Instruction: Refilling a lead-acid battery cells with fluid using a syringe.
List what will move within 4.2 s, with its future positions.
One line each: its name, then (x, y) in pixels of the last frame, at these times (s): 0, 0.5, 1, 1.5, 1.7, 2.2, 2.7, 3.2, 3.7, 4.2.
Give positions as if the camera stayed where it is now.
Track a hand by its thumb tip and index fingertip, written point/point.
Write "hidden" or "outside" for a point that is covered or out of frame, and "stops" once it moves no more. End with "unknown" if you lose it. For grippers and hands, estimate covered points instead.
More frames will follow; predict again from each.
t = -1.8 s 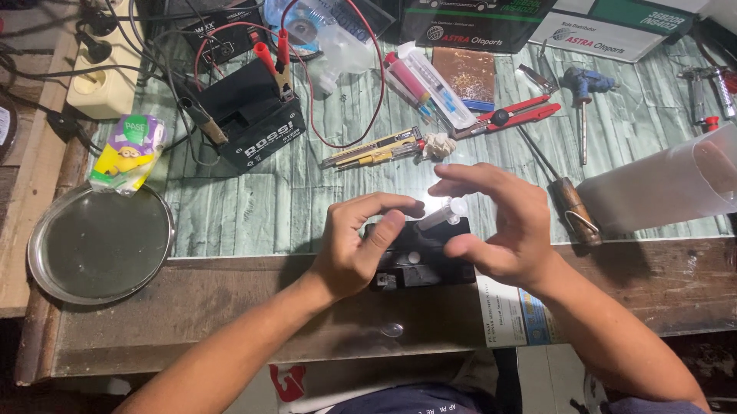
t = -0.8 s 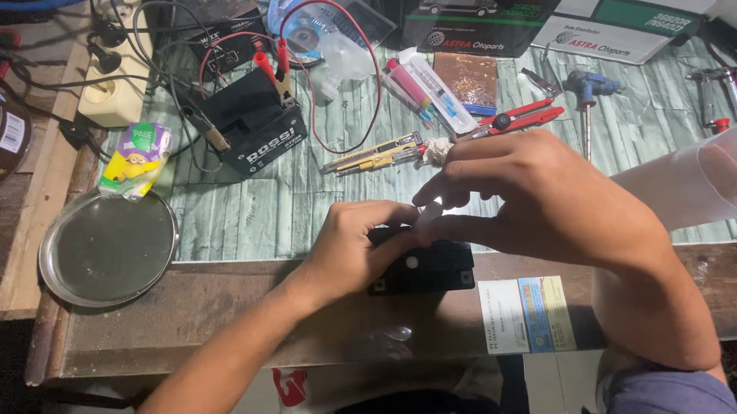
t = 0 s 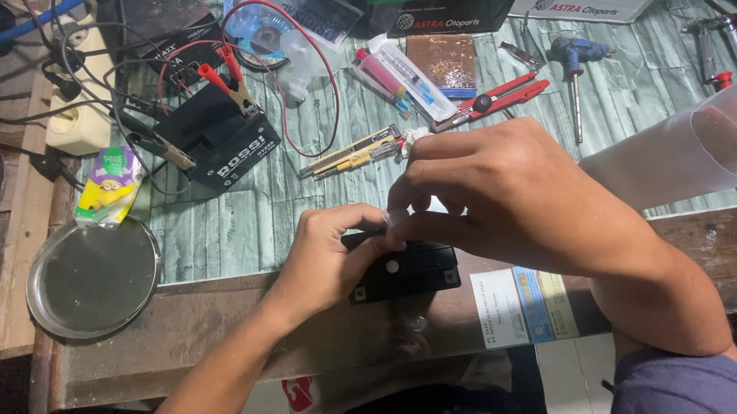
clear plastic syringe with blue needle hub: (395, 219) (393, 216) (394, 213) (395, 208) (395, 206) (399, 204) (398, 204) (400, 201) (396, 208) (390, 213)
left hand: (389, 239)/(396, 231) (390, 237)/(393, 233) (393, 237)/(394, 232) (397, 240)/(391, 233) (399, 243)/(390, 233) (400, 244)/(392, 230) (402, 244)/(391, 229) (400, 244)/(392, 228) (399, 246)/(390, 226) (401, 255)/(390, 217)
right hand: (403, 233)/(407, 217) (406, 226)/(404, 209) (393, 222)/(406, 200) (391, 223)/(407, 194) (388, 225)/(408, 193) (386, 219)/(413, 186) (386, 220)/(409, 188) (387, 218)/(411, 185) (392, 222)/(395, 194) (397, 232)/(387, 198)

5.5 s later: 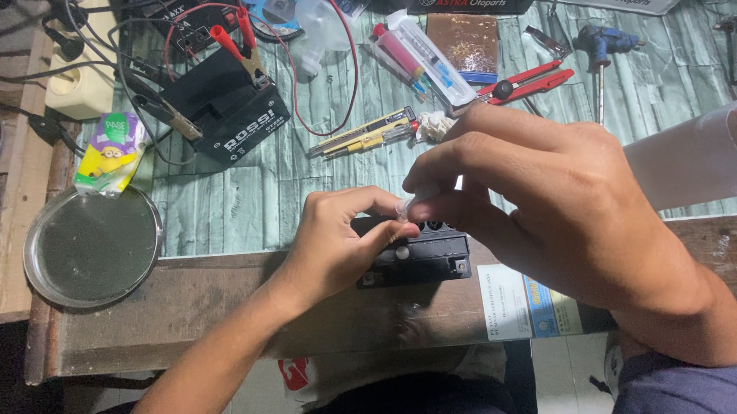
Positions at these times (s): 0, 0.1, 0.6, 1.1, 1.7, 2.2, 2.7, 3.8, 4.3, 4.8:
right hand: (417, 208)/(423, 179) (421, 205)/(427, 175) (423, 195)/(431, 166) (423, 191)/(431, 164) (424, 191)/(432, 166) (420, 194)/(432, 165) stops

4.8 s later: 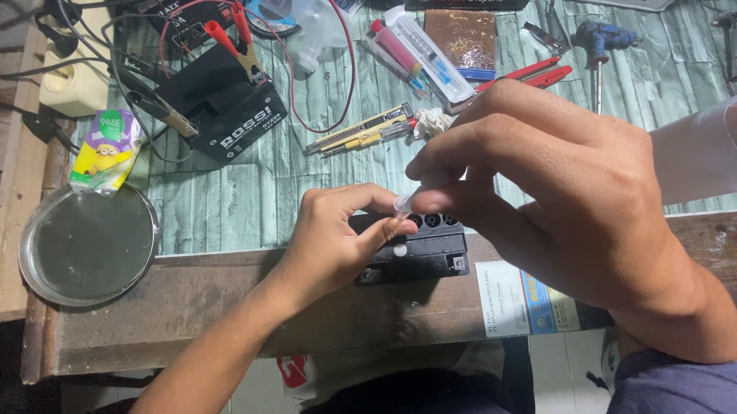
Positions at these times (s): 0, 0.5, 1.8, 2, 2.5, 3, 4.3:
clear plastic syringe with blue needle hub: (408, 201) (409, 201) (408, 202) (408, 201) (410, 201) (415, 196) outside
left hand: (411, 222)/(402, 215) (413, 223)/(402, 215) (415, 224)/(402, 215) (414, 222)/(402, 214) (418, 227)/(405, 216) (406, 223)/(402, 207) (346, 181)/(399, 204)
right hand: (419, 191)/(430, 160) (418, 189)/(431, 161) (421, 187)/(430, 161) (421, 187)/(432, 159) (419, 189)/(431, 160) (395, 234)/(387, 168) outside

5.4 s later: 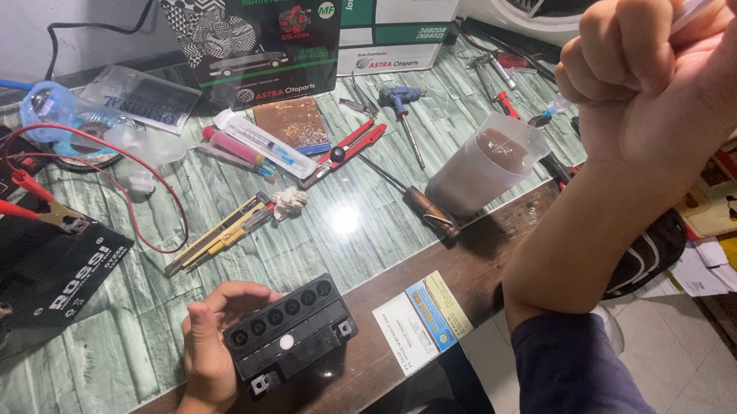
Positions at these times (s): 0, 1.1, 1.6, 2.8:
clear plastic syringe with blue needle hub: (679, 23) (679, 15) (651, 23) (641, 25)
right hand: outside/(661, 92) outside/(645, 89) (730, 2)/(623, 81) outside/(631, 78)

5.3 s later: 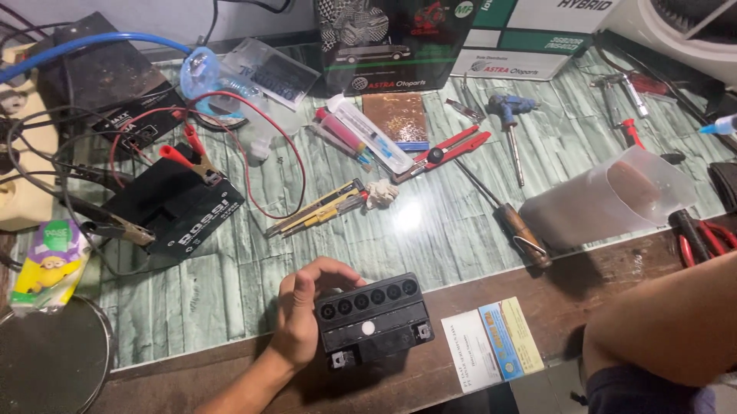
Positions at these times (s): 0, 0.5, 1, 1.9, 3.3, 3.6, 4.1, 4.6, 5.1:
clear plastic syringe with blue needle hub: hidden hidden (672, 113) (638, 189) (337, 324) hidden hidden hidden hidden
left hand: (299, 275)/(352, 283) (292, 278)/(348, 290) (278, 280)/(342, 295) (269, 285)/(337, 298) (358, 375)/(336, 329) (368, 362)/(360, 325) (401, 375)/(378, 348) (410, 387)/(385, 350) (416, 405)/(391, 380)

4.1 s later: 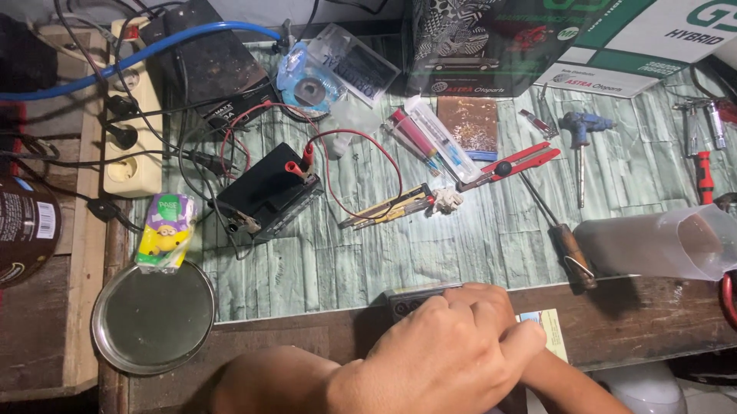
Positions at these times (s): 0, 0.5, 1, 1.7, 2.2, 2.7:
left hand: (502, 348)/(489, 330) (513, 359)/(498, 334) (516, 369)/(504, 354) (510, 370)/(508, 370) (520, 382)/(522, 378) (526, 383)/(516, 368)

